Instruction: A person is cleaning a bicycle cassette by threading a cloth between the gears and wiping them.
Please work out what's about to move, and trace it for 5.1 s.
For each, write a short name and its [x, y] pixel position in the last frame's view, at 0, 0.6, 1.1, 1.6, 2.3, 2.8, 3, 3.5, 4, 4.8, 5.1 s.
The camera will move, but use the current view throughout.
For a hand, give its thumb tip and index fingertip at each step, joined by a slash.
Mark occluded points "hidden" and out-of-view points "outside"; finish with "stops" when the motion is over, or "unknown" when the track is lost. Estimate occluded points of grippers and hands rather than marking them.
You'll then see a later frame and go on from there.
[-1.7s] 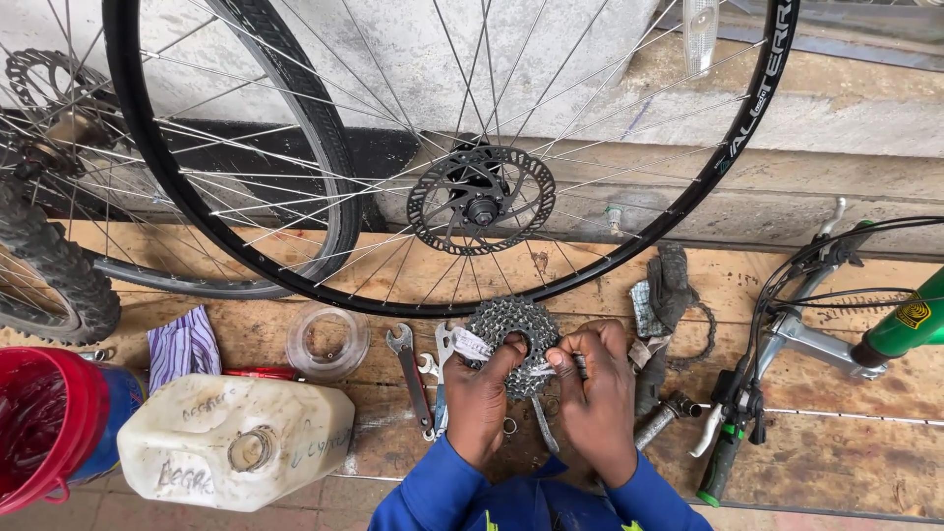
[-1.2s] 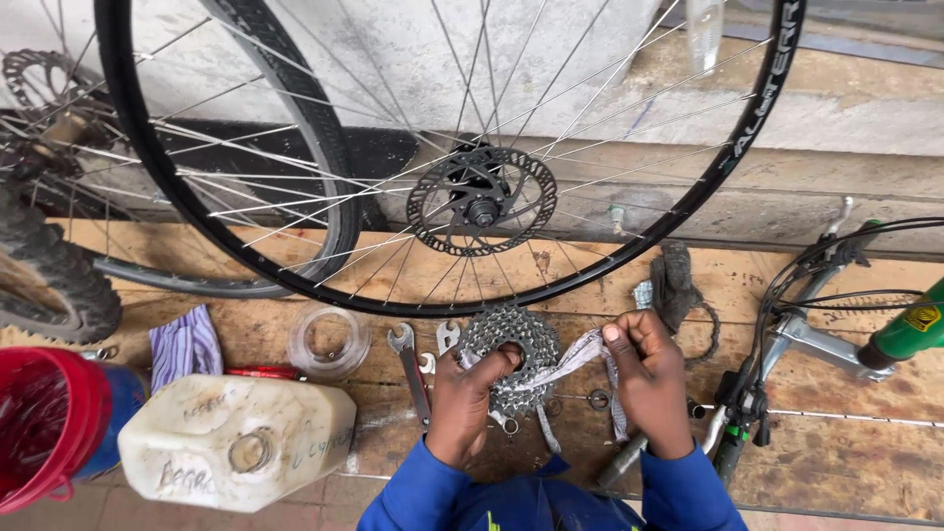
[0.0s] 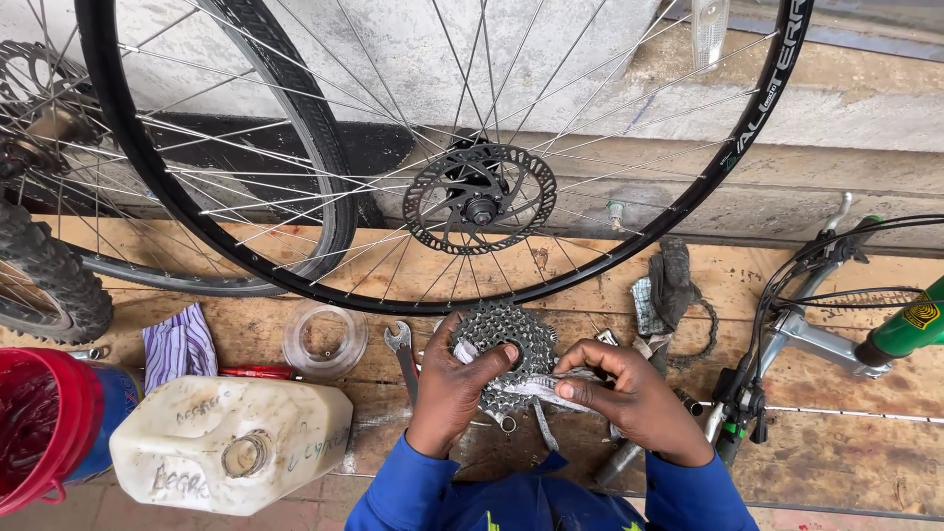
bicycle cassette: [503, 357] [512, 364] [529, 383] [539, 354] [546, 342] [543, 333] [525, 329] [535, 363] [531, 377] [542, 368] [539, 365]
white striped cloth strip: [534, 386] [546, 381] [567, 377] [561, 367] [530, 356] [519, 343] [510, 354] [571, 366] [566, 378] [567, 391] [562, 394]
left hand: [512, 350]/[477, 310] [523, 356]/[478, 314] [536, 372]/[493, 332] [507, 325]/[505, 326] [509, 362]/[508, 372] [549, 350]/[539, 324] [537, 340]/[530, 338] [541, 366]/[499, 346] [542, 358]/[509, 326] [528, 337]/[515, 328] [491, 322]/[484, 337]
right hand: [559, 381]/[557, 381] [558, 357]/[570, 372] [563, 355]/[571, 367] [576, 347]/[584, 363] [594, 338]/[598, 349] [593, 340]/[591, 352] [566, 345]/[571, 359] [577, 338]/[583, 348] [572, 349]/[578, 363] [580, 350]/[571, 324] [574, 348]/[587, 374]

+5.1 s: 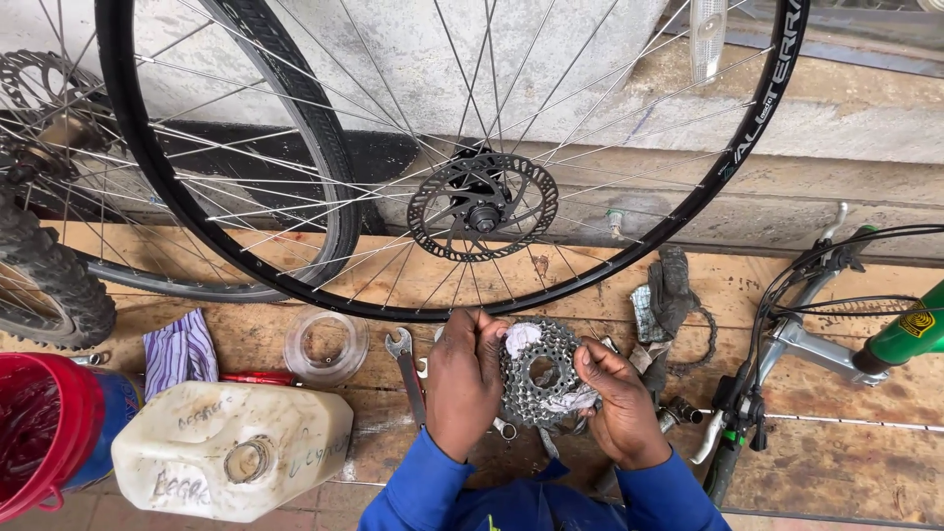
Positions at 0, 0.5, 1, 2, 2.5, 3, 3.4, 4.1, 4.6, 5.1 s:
bicycle cassette: [541, 370] [545, 372] [546, 357] [568, 344] [540, 342] [532, 348] [532, 348] [511, 355] [509, 351] [519, 356]
white striped cloth strip: [565, 398] [568, 400] [554, 385] [546, 370] [534, 371] [532, 379] [535, 384] [580, 364] [678, 343] [629, 354]
left hand: [495, 326]/[488, 341] [534, 346]/[523, 314] [490, 326]/[490, 329] [533, 350]/[516, 368] [536, 346]/[485, 382] [537, 346]/[528, 357] [539, 349]/[529, 349] [508, 347]/[473, 349] [484, 325]/[482, 324] [498, 335]/[528, 329]
right hand: [576, 353]/[589, 379] [582, 352]/[593, 382] [589, 346]/[584, 351] [612, 337]/[597, 344] [583, 356]/[591, 332] [567, 381]/[609, 410] [567, 381]/[585, 402] [660, 337]/[663, 356] [699, 329]/[720, 307] [544, 366]/[545, 372]

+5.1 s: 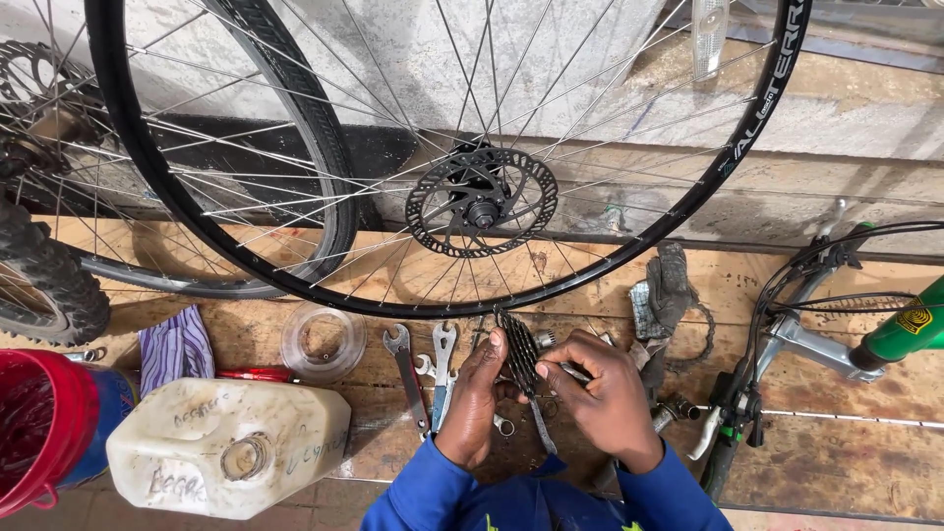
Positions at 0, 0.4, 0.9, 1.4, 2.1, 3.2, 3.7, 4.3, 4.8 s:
bicycle cassette: [518, 354] [513, 344] [509, 356] [524, 356] [536, 360] [537, 367] [538, 360] stops
white striped cloth strip: [627, 352] [592, 360] [591, 336] [558, 411] [526, 401] [538, 381] [535, 386] [532, 384] [517, 377]
left hand: [497, 332]/[526, 326] [500, 342]/[513, 372] [488, 339]/[500, 324] [503, 363]/[506, 359] [546, 387]/[547, 367] [518, 364]/[532, 367] [535, 363]/[552, 363] [530, 383]/[528, 394] [541, 388]/[509, 385]
right hand: [543, 364]/[543, 370] [637, 320]/[654, 371] [624, 349]/[616, 322] [581, 389]/[577, 394] [559, 378]/[582, 413] [558, 386]/[574, 403] [547, 379]/[564, 411] [562, 377]/[589, 403] [554, 383]/[580, 410]

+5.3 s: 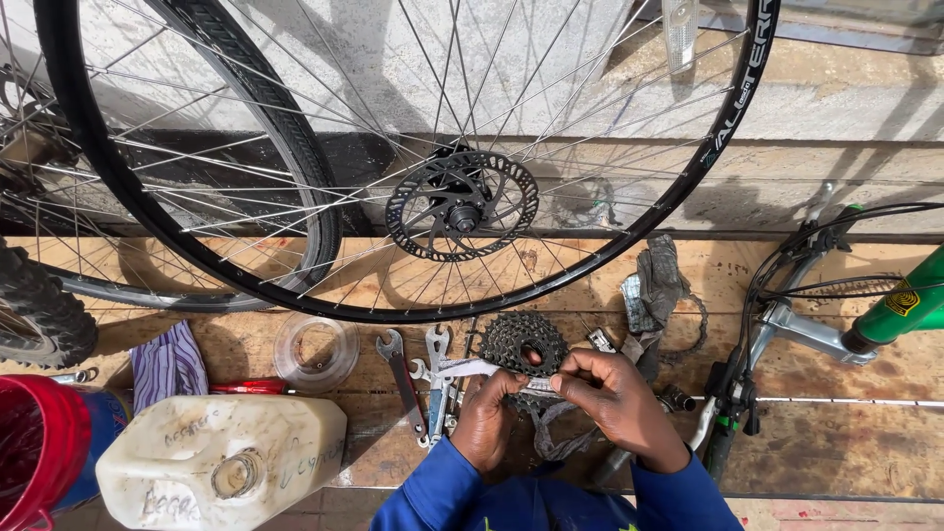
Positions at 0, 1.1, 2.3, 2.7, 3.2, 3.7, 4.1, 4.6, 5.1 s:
bicycle cassette: [524, 354] [523, 353] [519, 369] [539, 395] [538, 392] [508, 353] [505, 352] [506, 355] [512, 362]
white striped cloth strip: [519, 381] [513, 381] [511, 388] [557, 411] [509, 394] [509, 367] stops
left hand: [516, 384]/[520, 387] [502, 411]/[513, 378] [490, 374]/[499, 386] [518, 381]/[534, 408] [499, 339]/[516, 330] [485, 333]/[463, 317] [478, 333]/[462, 316] [480, 337]/[459, 325] [481, 335]/[493, 349]
right hand: [551, 376]/[566, 398] [548, 377]/[580, 400] [556, 364]/[576, 375] [584, 344]/[599, 357] [565, 380]/[560, 345] [547, 368]/[560, 385] [528, 389]/[553, 411] [528, 389]/[553, 432] [544, 378]/[563, 406]

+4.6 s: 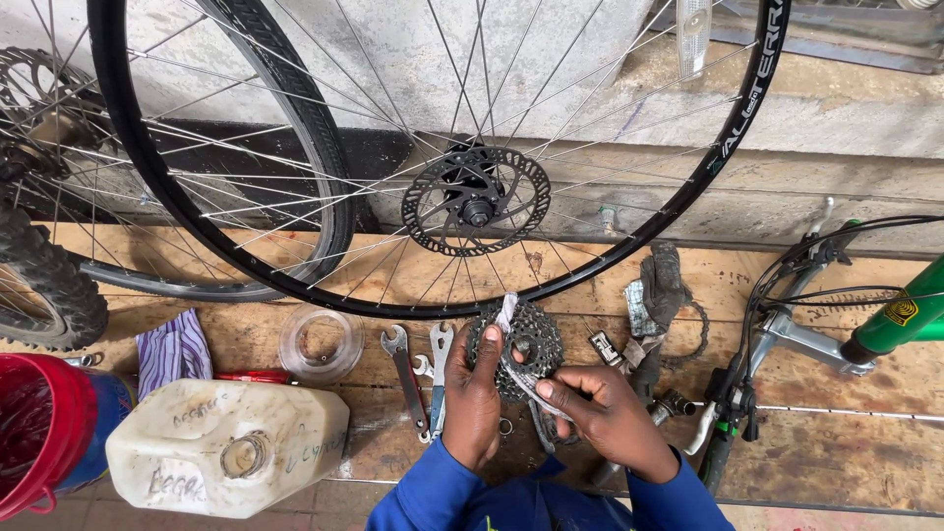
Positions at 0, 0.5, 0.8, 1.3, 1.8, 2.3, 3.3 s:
bicycle cassette: [515, 351] [521, 358] [514, 354] [520, 359] [517, 356] [515, 371] [499, 334]
white striped cloth strip: [515, 369] [515, 368] [514, 370] [514, 375] [511, 372] [572, 372] [537, 381]
left hand: [492, 331]/[468, 322] [491, 330]/[503, 345] [480, 331]/[497, 345] [486, 329]/[497, 357] [477, 330]/[486, 364] [483, 328]/[479, 371] [451, 317]/[452, 303]
right hand: [538, 383]/[560, 427] [553, 373]/[571, 402] [541, 395]/[551, 417] [550, 381]/[568, 402] [548, 382]/[573, 407] [620, 335]/[634, 361] [529, 432]/[543, 425]

